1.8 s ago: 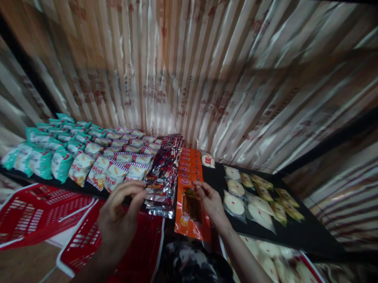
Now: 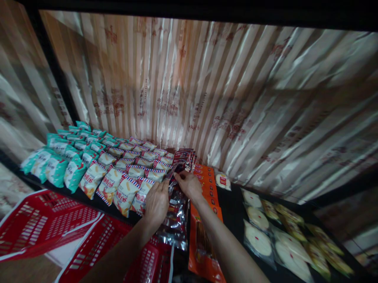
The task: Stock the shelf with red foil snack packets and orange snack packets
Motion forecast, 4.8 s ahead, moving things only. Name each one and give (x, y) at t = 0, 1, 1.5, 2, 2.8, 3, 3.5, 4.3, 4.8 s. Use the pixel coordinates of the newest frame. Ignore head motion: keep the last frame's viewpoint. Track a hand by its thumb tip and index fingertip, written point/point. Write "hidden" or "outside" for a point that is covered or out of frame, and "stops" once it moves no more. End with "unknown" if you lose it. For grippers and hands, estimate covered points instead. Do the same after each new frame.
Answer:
red foil snack packet: (175, 174) (205, 185) (215, 227) (214, 225) (220, 214) stops
left hand: (164, 189)/(168, 181) (210, 209)/(211, 195) (177, 190)/(177, 179) (179, 192)/(177, 182) (184, 198)/(183, 187) (188, 200)/(186, 189) (180, 185)/(181, 177) (186, 176)/(181, 170) (187, 182)/(182, 172)
right hand: (176, 173)/(178, 178) (210, 188)/(211, 187) (223, 217)/(226, 216) (225, 214)/(231, 208) (176, 171)/(175, 167) (178, 172)/(177, 167) (179, 174)/(176, 168) (188, 169)/(186, 162) unknown

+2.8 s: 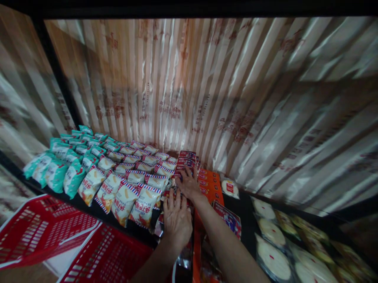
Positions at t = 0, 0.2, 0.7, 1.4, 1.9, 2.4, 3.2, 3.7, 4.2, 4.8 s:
left hand: (187, 208)/(185, 196) (191, 210)/(188, 197) (182, 193)/(183, 184) (189, 183)/(183, 176) (189, 189)/(185, 178) (191, 190)/(188, 179) (191, 191)/(189, 179) (190, 189)/(185, 178) (188, 192)/(188, 180) (188, 192)/(186, 180)
right hand: (178, 178)/(177, 173) (180, 178)/(179, 172) (182, 181)/(178, 174) (190, 175)/(188, 168) unknown

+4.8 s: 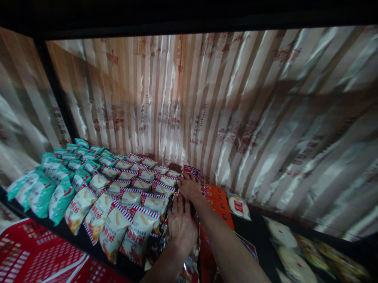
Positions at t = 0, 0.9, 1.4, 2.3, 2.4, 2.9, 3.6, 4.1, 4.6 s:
red foil snack packet: (246, 248) (246, 248) (246, 248) (246, 248) (246, 248) outside outside hidden outside
left hand: (189, 213)/(187, 198) (189, 214)/(188, 200) (192, 215)/(188, 202) (188, 213)/(183, 197) (189, 214)/(184, 198) (212, 272)/(218, 252) outside outside/(218, 276) unknown
right hand: (179, 180)/(177, 179) (179, 182)/(178, 178) (187, 181)/(185, 174) (188, 188)/(186, 183) (190, 187)/(187, 182) (247, 238)/(247, 230) outside/(262, 276) outside (193, 244)/(194, 230)

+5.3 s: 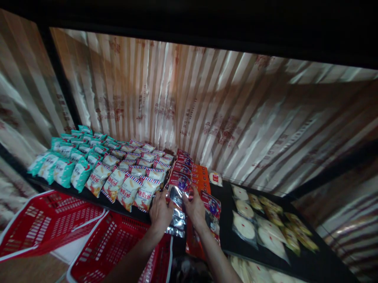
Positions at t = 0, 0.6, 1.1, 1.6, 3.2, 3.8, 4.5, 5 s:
red foil snack packet: (211, 214) (211, 214) (211, 214) (211, 214) (224, 226) (190, 207) (175, 202) (174, 201)
left hand: (169, 202)/(166, 191) (168, 201)/(166, 191) (172, 193)/(166, 183) (173, 194)/(169, 183) (206, 253)/(211, 236) (180, 220)/(175, 206) (163, 214)/(167, 202) (163, 214)/(167, 203)
right hand: (186, 193)/(191, 186) (186, 195)/(188, 188) (183, 193)/(192, 186) (184, 192)/(192, 186) (233, 219)/(233, 217) (202, 199)/(203, 195) (187, 192)/(190, 186) (185, 193)/(192, 186)

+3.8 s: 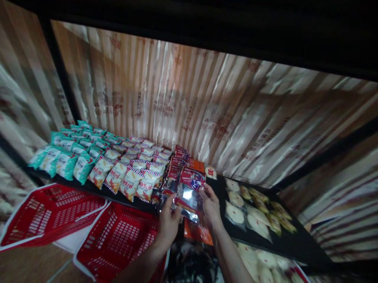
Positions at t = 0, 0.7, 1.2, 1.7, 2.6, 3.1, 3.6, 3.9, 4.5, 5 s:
red foil snack packet: (190, 193) (175, 191) (175, 190) (175, 189) (176, 189) (177, 188) (179, 187) (179, 187) (178, 184) (177, 184)
left hand: (180, 206)/(175, 195) (164, 202)/(167, 192) (164, 202)/(167, 193) (164, 202)/(168, 193) (165, 201)/(168, 193) (170, 196)/(171, 188) (182, 199)/(176, 180) (181, 198)/(175, 180) (177, 195)/(172, 178) (176, 196)/(172, 180)
right hand: (199, 188)/(200, 185) (186, 183)/(188, 177) (184, 184)/(190, 178) (186, 183)/(188, 175) (185, 185)/(185, 180) (185, 184)/(185, 180) (186, 185)/(186, 181) (187, 184)/(186, 181) (190, 179)/(190, 177) (188, 175)/(188, 179)

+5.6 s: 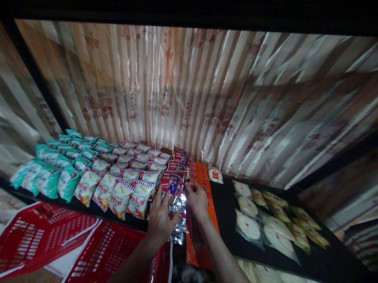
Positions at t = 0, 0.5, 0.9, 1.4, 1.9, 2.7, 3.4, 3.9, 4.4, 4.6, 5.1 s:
right hand: (187, 183)/(187, 186) (190, 178)/(188, 181) (190, 178)/(188, 180) (190, 175)/(189, 177) (194, 175)/(191, 175) (171, 177)/(172, 171) (189, 185)/(187, 179) (188, 191)/(186, 184) (189, 180)/(189, 173) (185, 177)/(185, 173) (183, 175)/(182, 171)

